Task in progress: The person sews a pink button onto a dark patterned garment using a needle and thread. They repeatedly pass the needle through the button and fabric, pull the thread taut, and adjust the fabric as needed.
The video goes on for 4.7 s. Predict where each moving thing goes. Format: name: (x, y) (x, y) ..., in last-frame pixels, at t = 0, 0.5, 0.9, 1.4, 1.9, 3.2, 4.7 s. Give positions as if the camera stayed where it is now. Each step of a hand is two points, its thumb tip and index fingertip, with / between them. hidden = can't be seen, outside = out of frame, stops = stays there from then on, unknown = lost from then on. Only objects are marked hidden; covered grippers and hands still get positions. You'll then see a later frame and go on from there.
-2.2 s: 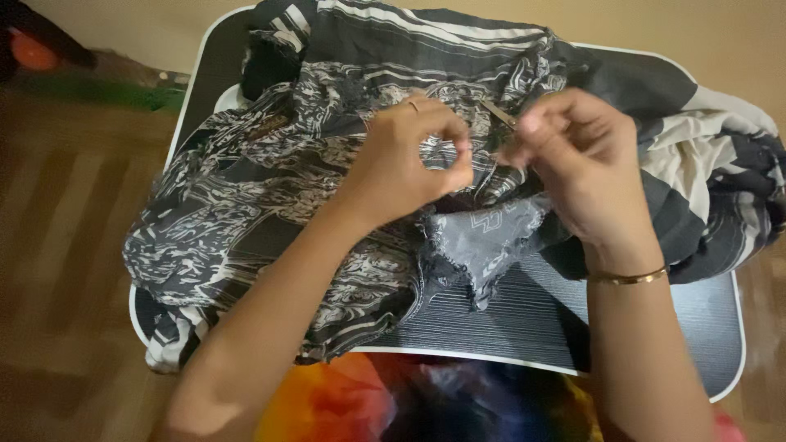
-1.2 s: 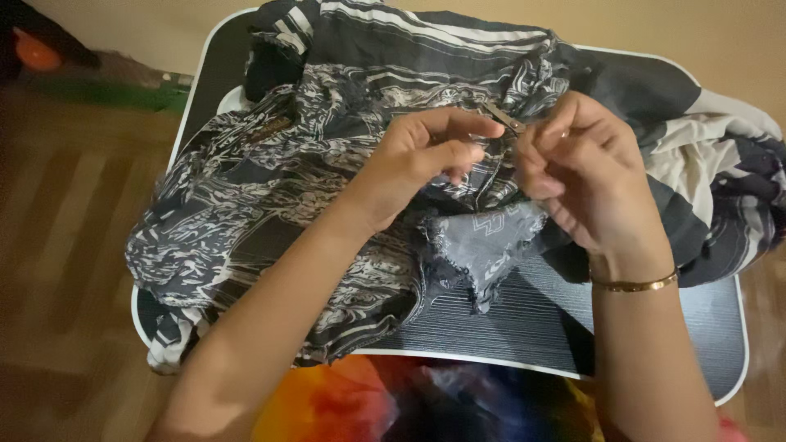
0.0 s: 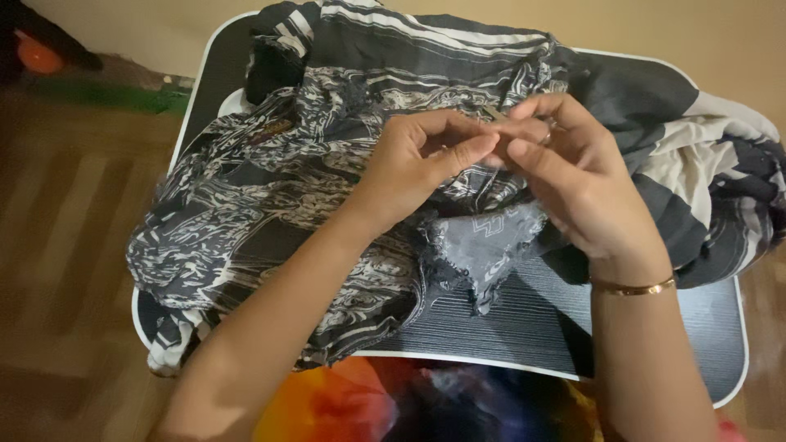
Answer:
thin sewing needle: (497, 133) (499, 140) (509, 150) (507, 150) (505, 151) (516, 151) (514, 150)
left hand: (486, 146)/(495, 141) (488, 151)/(494, 144) (508, 174)/(507, 152) (510, 180)/(517, 158) (492, 155)/(493, 149) (507, 167)/(509, 158) (504, 168)/(506, 161)
right hand: (520, 145)/(513, 123) (510, 147)/(505, 146) (525, 157)/(525, 145) (511, 166)/(503, 153) (517, 158)/(516, 150) (530, 138)/(535, 131) (527, 137)/(530, 133)

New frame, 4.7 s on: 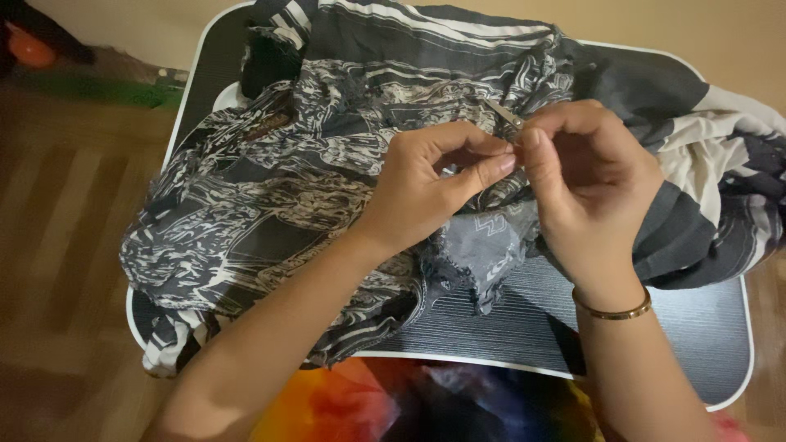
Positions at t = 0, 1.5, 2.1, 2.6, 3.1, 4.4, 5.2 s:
thin sewing needle: (517, 147) (549, 217) (548, 215) (547, 213) (546, 208) (502, 155) (549, 151)
dark sewing thread: (511, 152) (535, 211) (533, 207) (533, 206) (531, 202) hidden hidden
left hand: (507, 166)/(509, 158) (525, 232)/(525, 230) (524, 230)/(522, 229) (523, 230)/(525, 226) (521, 227)/(522, 222) (495, 173)/(499, 115) (386, 69)/(400, 85)
right hand: (531, 134)/(534, 130) (567, 187)/(593, 189) (564, 179)/(585, 180) (567, 175)/(586, 188) (567, 174)/(582, 185) (513, 151)/(501, 150) (559, 131)/(547, 134)

